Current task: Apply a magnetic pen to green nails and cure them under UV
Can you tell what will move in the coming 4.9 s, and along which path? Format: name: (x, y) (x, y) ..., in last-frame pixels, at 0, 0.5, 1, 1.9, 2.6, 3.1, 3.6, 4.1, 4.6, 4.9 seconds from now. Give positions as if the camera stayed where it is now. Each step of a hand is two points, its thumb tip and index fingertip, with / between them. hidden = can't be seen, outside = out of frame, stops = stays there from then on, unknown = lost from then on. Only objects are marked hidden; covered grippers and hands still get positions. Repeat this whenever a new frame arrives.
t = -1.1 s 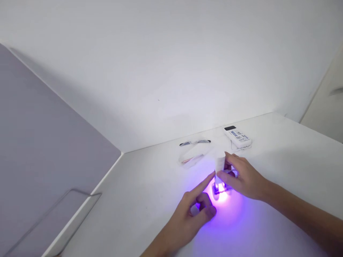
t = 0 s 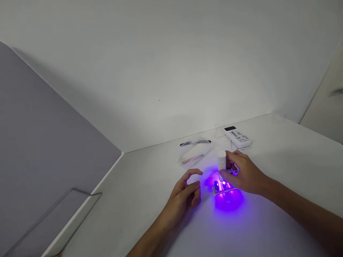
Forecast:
left hand: (202, 181)/(202, 175) (194, 189)/(200, 178) (193, 195)/(195, 187) (201, 189)/(199, 188) (203, 187)/(200, 190) (197, 176)/(197, 189) (202, 184)/(199, 187) (199, 178)/(194, 191) (201, 181)/(195, 191) (200, 178)/(194, 187)

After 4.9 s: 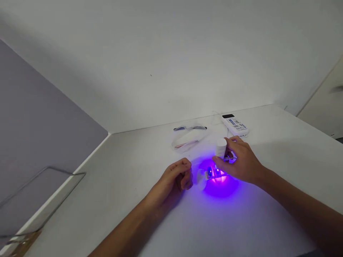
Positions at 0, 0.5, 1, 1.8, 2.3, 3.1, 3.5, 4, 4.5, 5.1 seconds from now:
left hand: (193, 165)/(186, 174) (191, 163)/(183, 173) (190, 163)/(184, 171) (190, 162)/(184, 172) (187, 171)/(187, 169) (194, 177)/(193, 166) (195, 180)/(192, 172) (193, 185)/(193, 170) (197, 201)/(194, 183) (196, 198)/(185, 177)

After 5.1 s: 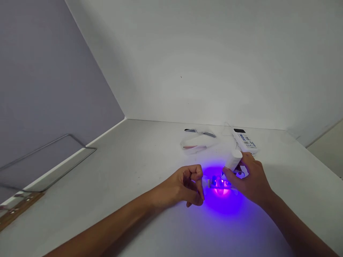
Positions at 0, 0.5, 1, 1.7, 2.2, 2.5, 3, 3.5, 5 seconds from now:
left hand: (201, 204)/(194, 180) (205, 216)/(197, 185) (205, 220)/(199, 208) (206, 215)/(199, 191) (204, 216)/(187, 200) (204, 213)/(187, 199) (206, 202)/(196, 179) (207, 187)/(210, 174) (199, 173)/(199, 176)

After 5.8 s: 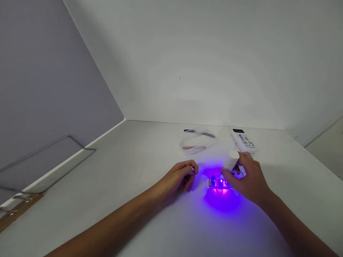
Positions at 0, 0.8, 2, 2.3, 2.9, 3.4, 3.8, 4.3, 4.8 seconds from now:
left hand: (195, 173)/(196, 175) (195, 173)/(196, 175) (194, 176)/(194, 177) (194, 176)/(194, 177) (196, 176)/(195, 178) (193, 178)/(197, 173) stops

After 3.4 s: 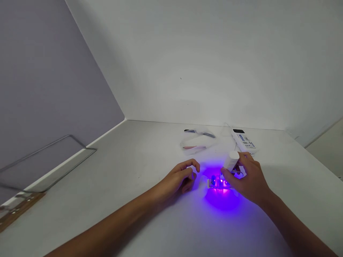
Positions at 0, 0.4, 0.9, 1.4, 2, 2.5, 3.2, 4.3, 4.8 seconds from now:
left hand: (193, 177)/(197, 172) (193, 179)/(198, 174) (193, 180)/(197, 176) (194, 179)/(196, 175) (193, 179)/(196, 175) (194, 180)/(196, 177) (198, 173)/(197, 173) (190, 176)/(193, 178) (189, 184)/(195, 180)

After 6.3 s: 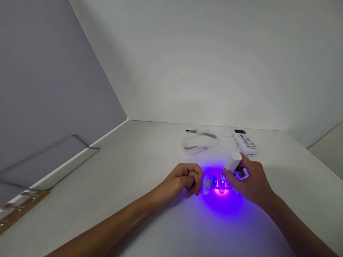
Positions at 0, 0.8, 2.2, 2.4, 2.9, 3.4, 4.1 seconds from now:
left hand: (189, 187)/(197, 185) (188, 187)/(193, 190) (190, 184)/(196, 177) (190, 185)/(199, 179) (190, 185)/(196, 189) (190, 185)/(194, 191) (192, 185)/(200, 183)

